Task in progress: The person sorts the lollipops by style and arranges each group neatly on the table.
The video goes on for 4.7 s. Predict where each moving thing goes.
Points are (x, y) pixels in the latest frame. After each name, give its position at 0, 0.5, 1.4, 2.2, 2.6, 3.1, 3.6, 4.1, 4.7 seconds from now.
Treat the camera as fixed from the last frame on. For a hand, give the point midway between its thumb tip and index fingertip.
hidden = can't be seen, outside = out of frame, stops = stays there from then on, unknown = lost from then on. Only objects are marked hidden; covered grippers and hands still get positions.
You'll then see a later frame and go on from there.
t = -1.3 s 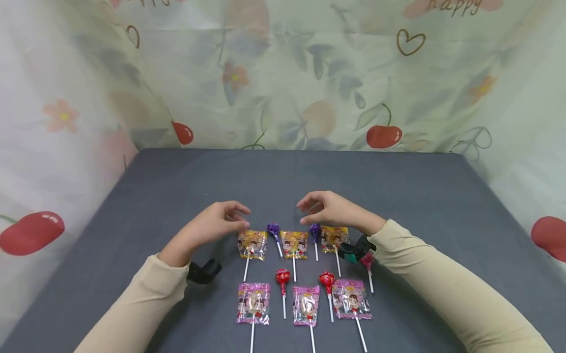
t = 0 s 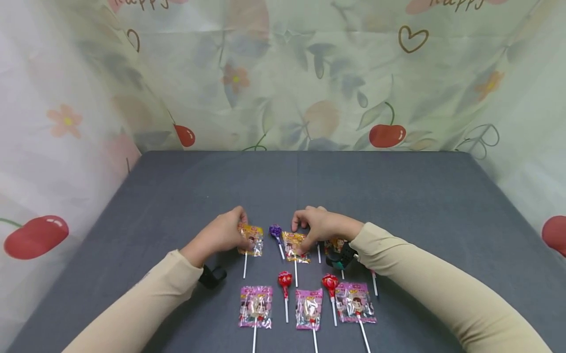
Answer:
flat lollipop in orange wrapper: (251, 241) (241, 185) (262, 197) stops
flat lollipop in orange wrapper: (295, 248) (295, 248) (295, 248) (295, 248) (295, 248) (296, 248) (295, 248) (295, 238) (294, 193)
left hand: (250, 233) (245, 181) (259, 191) stops
right hand: (296, 240) (296, 239) (297, 239) (296, 240) (296, 239) (295, 240) (292, 243) (293, 230) (292, 186)

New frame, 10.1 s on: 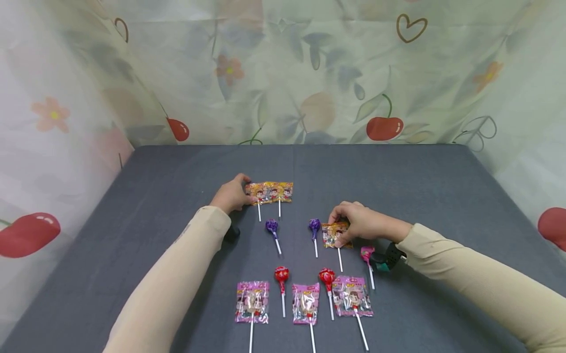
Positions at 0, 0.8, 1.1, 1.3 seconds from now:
flat lollipop in orange wrapper: (337, 235) (340, 232) (338, 229) (334, 221)
right hand: (331, 233) (331, 227) (327, 224) (324, 215)

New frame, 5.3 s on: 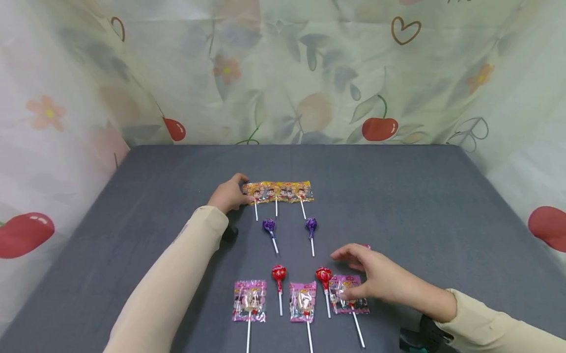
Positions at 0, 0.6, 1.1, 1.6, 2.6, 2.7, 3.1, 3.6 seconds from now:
flat lollipop in pink wrapper: (348, 295) (348, 294) (351, 293) (348, 247) (325, 182) (325, 186) stops
right hand: (333, 271) (340, 287) (345, 284) (342, 237) (328, 173) (327, 176) (326, 180) (327, 182)

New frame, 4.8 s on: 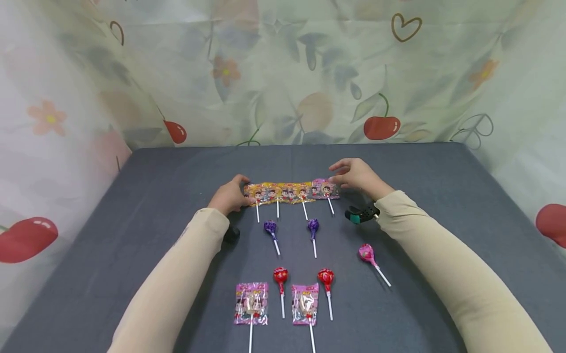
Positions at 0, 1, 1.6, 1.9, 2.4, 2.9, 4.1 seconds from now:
flat lollipop in pink wrapper: (305, 305) (305, 305) (305, 304) (305, 302) (307, 300) (303, 272) (355, 178)
right hand: (327, 176) (300, 282) (301, 296) (301, 294) (307, 293) (303, 266) (350, 171)

